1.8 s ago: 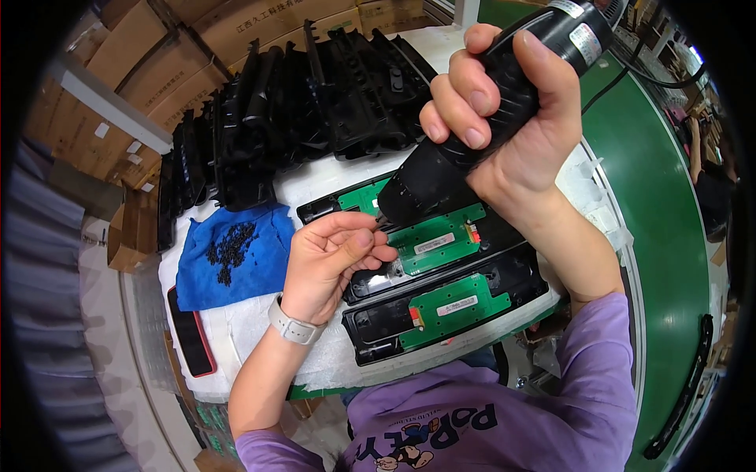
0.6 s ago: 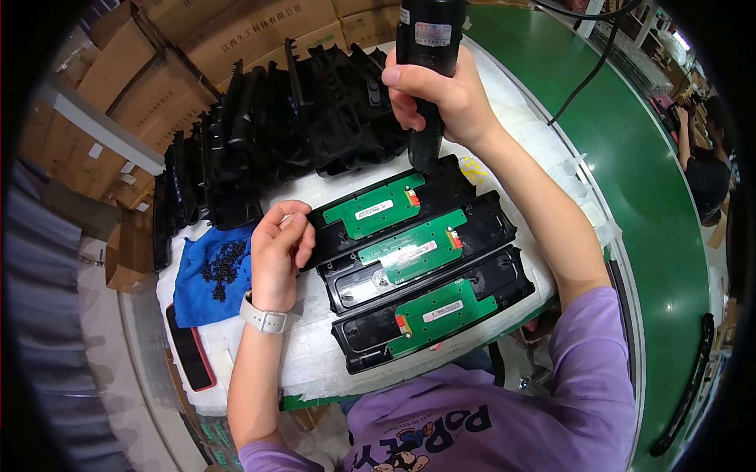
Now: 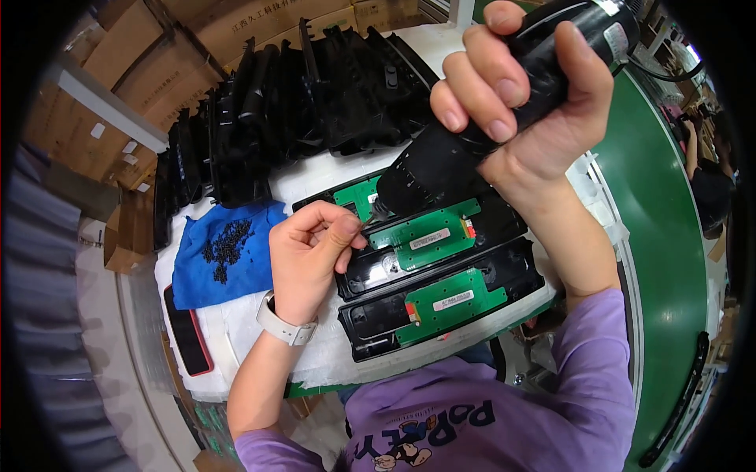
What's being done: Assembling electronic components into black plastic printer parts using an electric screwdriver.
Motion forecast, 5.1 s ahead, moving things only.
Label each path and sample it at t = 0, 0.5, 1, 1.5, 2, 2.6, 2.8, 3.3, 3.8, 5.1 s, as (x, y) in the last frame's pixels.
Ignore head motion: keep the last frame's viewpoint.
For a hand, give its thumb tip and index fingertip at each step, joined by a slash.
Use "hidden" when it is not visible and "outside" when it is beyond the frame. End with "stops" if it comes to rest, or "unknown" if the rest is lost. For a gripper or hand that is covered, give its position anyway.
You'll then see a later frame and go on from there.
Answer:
black electric screwdriver: (502, 104) (507, 118) (445, 100) (411, 104) (497, 109) (506, 124) (476, 101) (315, 90) (287, 96) (510, 106)
left hand: (355, 216)/(355, 222) (369, 230)/(365, 232) (330, 200)/(342, 192) (328, 192)/(345, 196) (361, 215)/(358, 210) (364, 222)/(369, 229) (351, 205)/(365, 220) (282, 193)/(277, 177) (263, 185)/(270, 172) (373, 227)/(370, 224)
right hand: (593, 28)/outside (568, 18)/(470, 6) (391, 113)/(392, 130) (354, 155)/(376, 161) (526, 38)/(444, 53) (594, 54)/(463, 34) (531, 18)/(447, 17) (271, 99)/(287, 110) (252, 122)/(272, 128) (575, 47)/(515, 31)

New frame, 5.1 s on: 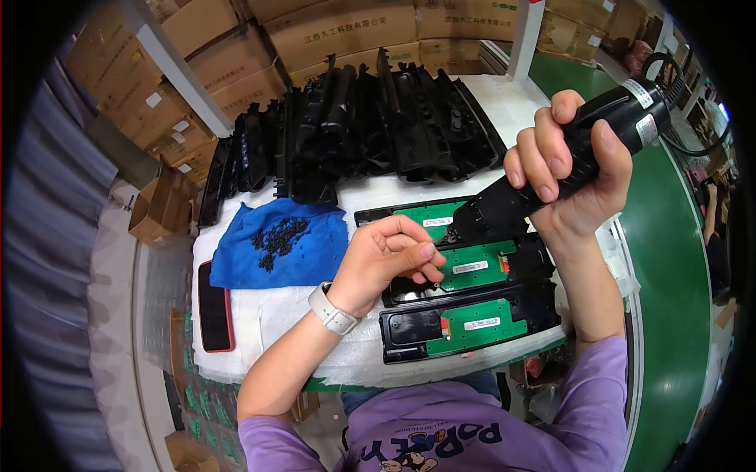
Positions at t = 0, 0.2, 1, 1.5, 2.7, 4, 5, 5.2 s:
black electric screwdriver: (558, 159) (556, 165) (549, 173) (514, 161) (527, 187) (568, 173) (553, 184) (540, 193)
left hand: (429, 242)/(426, 240) (431, 252)/(428, 251) (429, 251)/(436, 259) (435, 274)/(441, 251) (286, 247)/(278, 241) (423, 251)/(430, 248) (429, 275)/(433, 270) (429, 283)/(434, 277)
right hand: (606, 121)/(568, 108) (606, 128)/(564, 111) (607, 126)/(550, 108) (475, 181)/(462, 169) (533, 211)/(498, 172) (644, 142)/(581, 112) (585, 137)/(517, 126) (570, 137)/(507, 138)

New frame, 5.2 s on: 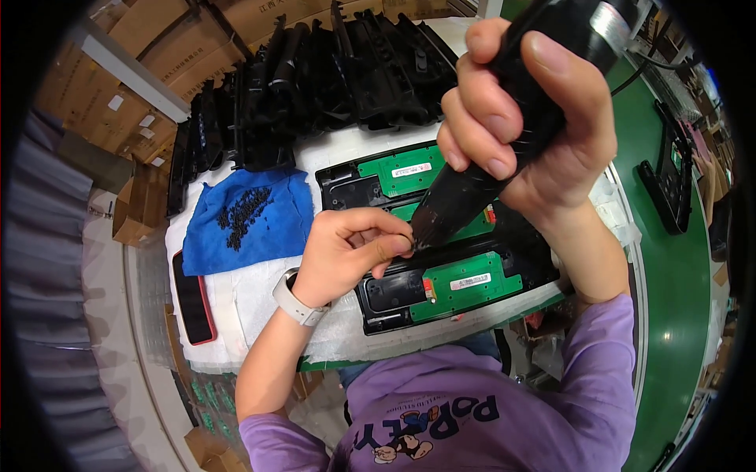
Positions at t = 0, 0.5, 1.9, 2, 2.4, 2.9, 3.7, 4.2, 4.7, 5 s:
black electric screwdriver: (522, 116) (547, 114) (375, 95) (376, 94) (378, 100) (501, 86) (501, 96) (542, 98) (507, 86) (518, 91)
left hand: (404, 242)/(409, 235) (390, 223)/(402, 224) (358, 190)/(373, 188) (356, 189)/(372, 190) (358, 192)/(372, 195) (365, 199)/(374, 196) (373, 213)/(383, 215) (370, 204)/(379, 200) (388, 210)/(400, 216) (384, 200)/(391, 220)
right hand: (553, 38)/(465, 46) (631, 63)/(530, 23) (318, 138)/(348, 146) (324, 138)/(350, 144) (326, 163)/(350, 155) (526, 16)/(466, 20) (537, 25)/(472, 23) (523, 79)/(497, 79) (459, 91)/(466, 107) (456, 115)/(472, 121)

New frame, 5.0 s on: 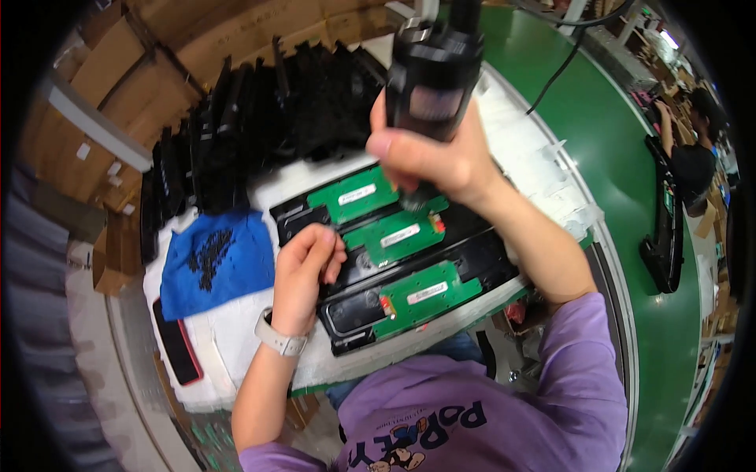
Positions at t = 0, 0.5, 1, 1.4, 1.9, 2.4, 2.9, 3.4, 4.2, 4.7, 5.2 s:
black electric screwdriver: (428, 106) (512, 141) (486, 144) (468, 114) (442, 113) (438, 122) (499, 155) (487, 163) (433, 152) (497, 162) (487, 166)
left hand: (330, 230)/(340, 248) (354, 263)/(361, 260) (364, 265)/(367, 253) (313, 236)/(325, 229) (316, 230)/(329, 238) (330, 238)/(335, 237) (356, 255)/(351, 257) (369, 267)/(363, 264) (313, 229)/(331, 232) (329, 236)/(333, 238) (363, 261)/(361, 261)
right hand: (369, 144)/(388, 145) (536, 112)/(477, 106) (516, 84)/(472, 94) (429, 111)/(424, 122) (392, 130)/(401, 143) (383, 159)/(397, 159) (567, 96)/(504, 80) (557, 101)/(476, 94) (362, 237)/(372, 211) (553, 118)/(479, 107) (569, 118)/(490, 113)

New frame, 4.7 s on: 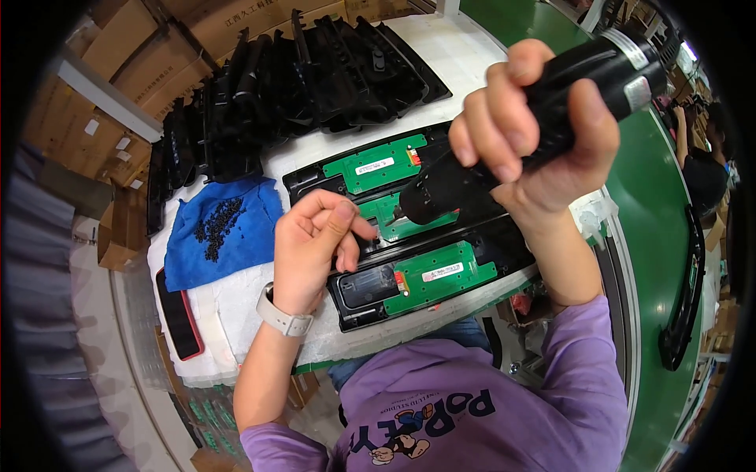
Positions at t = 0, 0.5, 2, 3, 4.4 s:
black electric screwdriver: (534, 127) (522, 132) (531, 119) (530, 166) (506, 79)
left hand: (346, 203)/(350, 206) (380, 231)/(378, 231) (343, 198)/(344, 198) (388, 225)/(385, 230) (212, 210)/(220, 209)
right hand: (589, 90)/(518, 71) (603, 94)/(528, 78) (480, 138)/(460, 123) (636, 136)/(567, 88) (470, 73)/(468, 78)

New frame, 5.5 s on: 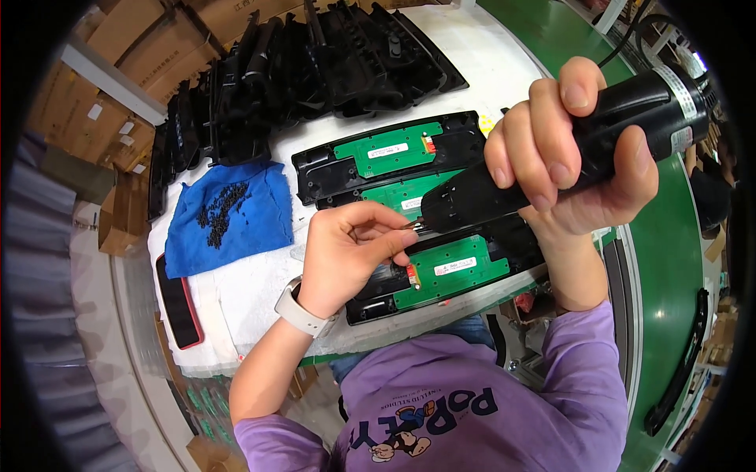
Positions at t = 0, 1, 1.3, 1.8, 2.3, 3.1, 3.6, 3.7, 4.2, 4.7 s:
black electric screwdriver: (565, 153) (538, 136) (538, 137) (537, 136) (486, 118) (536, 143) (525, 167) (528, 169) (521, 170) (519, 155)
left hand: (407, 236)/(407, 227) (406, 245)/(404, 238) (405, 246)/(404, 239) (391, 236)/(398, 232) (361, 215)/(366, 208) (374, 227)/(384, 219) (392, 249)/(399, 241) (392, 249)/(399, 241) (393, 248)/(399, 238) (390, 242)/(394, 229)
right hand: (655, 146)/(574, 88) (581, 68)/(537, 64) (584, 72)/(545, 66) (581, 71)/(528, 59) (411, 141)/(401, 110) (611, 105)/(506, 69) (621, 135)/(536, 92) (622, 129)/(537, 85) (616, 127)/(538, 92) (591, 89)/(537, 77)

